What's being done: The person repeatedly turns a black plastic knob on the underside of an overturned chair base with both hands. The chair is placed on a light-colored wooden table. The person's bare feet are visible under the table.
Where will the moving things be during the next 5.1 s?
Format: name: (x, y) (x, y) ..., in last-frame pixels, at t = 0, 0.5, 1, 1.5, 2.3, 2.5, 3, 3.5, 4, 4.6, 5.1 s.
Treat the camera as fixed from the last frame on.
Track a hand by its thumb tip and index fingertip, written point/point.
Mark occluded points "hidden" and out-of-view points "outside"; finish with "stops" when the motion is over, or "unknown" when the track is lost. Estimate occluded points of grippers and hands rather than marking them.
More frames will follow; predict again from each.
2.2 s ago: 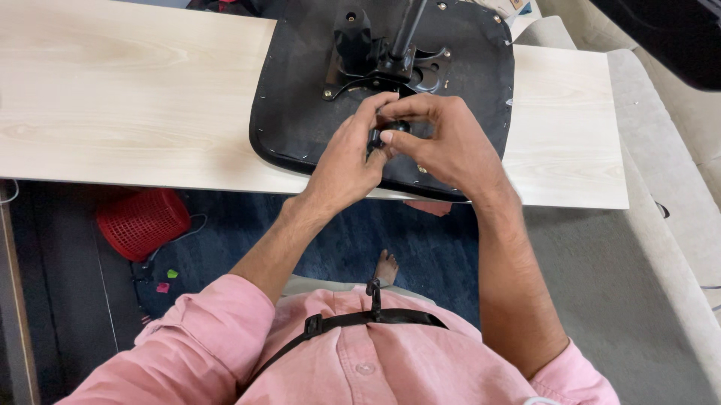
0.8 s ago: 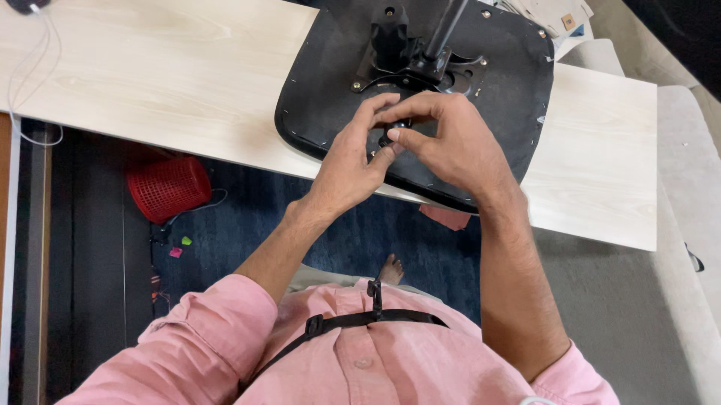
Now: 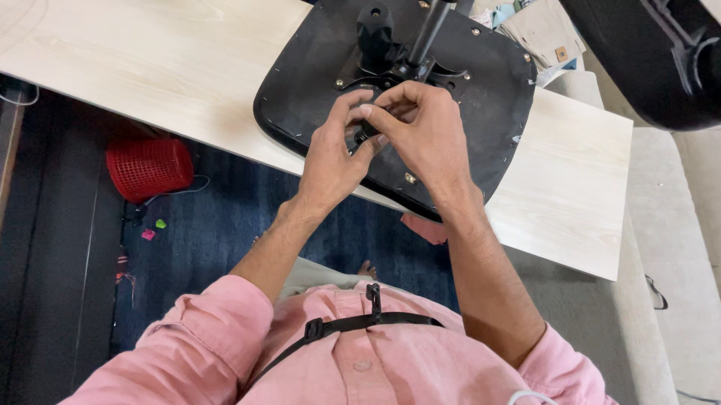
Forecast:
left hand: (387, 139)/(369, 89) (385, 136)/(377, 96) (381, 135)/(376, 104) (378, 136)/(366, 110) (379, 145)/(375, 105) (385, 141)/(376, 101) (379, 138)/(373, 82) (379, 139)/(372, 81) (383, 146)/(367, 78) (382, 144)/(370, 92) (369, 134)/(372, 84)
right hand: (365, 109)/(376, 108) (357, 108)/(378, 107) (379, 117)/(380, 97) (355, 112)/(368, 107) (359, 113)/(356, 103) (366, 110)/(362, 98) (370, 116)/(367, 96) (365, 122)/(358, 98) (360, 116)/(356, 97) (371, 118)/(384, 111) (360, 113)/(366, 89)

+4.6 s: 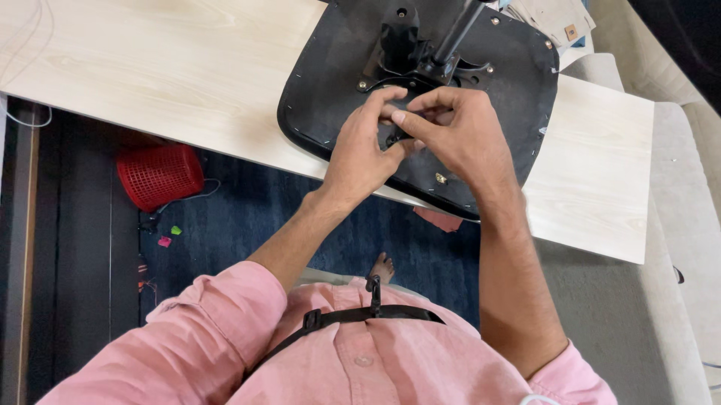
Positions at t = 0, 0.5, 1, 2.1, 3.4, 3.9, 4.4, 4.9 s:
black plastic knob: (400, 130) (396, 119) (396, 123) (398, 126) (398, 121) (394, 116) (388, 117) (395, 118)
left hand: (414, 146)/(400, 93) (403, 137)/(405, 86) (399, 145)/(400, 82) (416, 145)/(406, 88) (418, 147)/(405, 99) (410, 133)/(397, 103) (405, 136)/(391, 94) (398, 135)/(398, 103)
right hand: (405, 121)/(415, 112) (398, 118)/(402, 92) (389, 120)/(399, 94) (397, 126)/(396, 102) (389, 110)/(410, 108) (393, 116)/(395, 85) (378, 118)/(392, 95) (381, 114)/(413, 116)

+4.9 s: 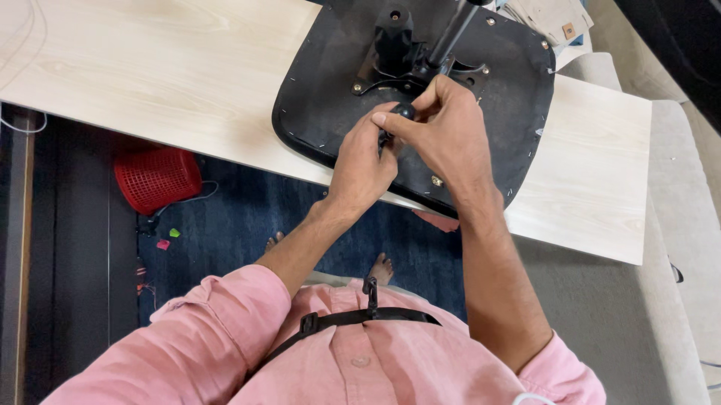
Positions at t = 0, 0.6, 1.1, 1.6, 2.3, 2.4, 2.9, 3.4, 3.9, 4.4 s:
left hand: (399, 137)/(400, 105) (418, 137)/(400, 96) (404, 135)/(398, 100) (419, 141)/(410, 121) (419, 135)/(404, 105) (416, 138)/(405, 111) (417, 139)/(406, 115) (416, 143)/(403, 113) (412, 144)/(396, 117) (415, 141)/(403, 107)
right hand: (383, 117)/(414, 118) (403, 112)/(400, 91) (393, 111)/(409, 99) (401, 114)/(409, 107) (399, 112)/(405, 93) (402, 114)/(398, 95) (404, 109)/(411, 99) (403, 120)/(410, 109) (406, 116)/(411, 99) (402, 124)/(413, 107)

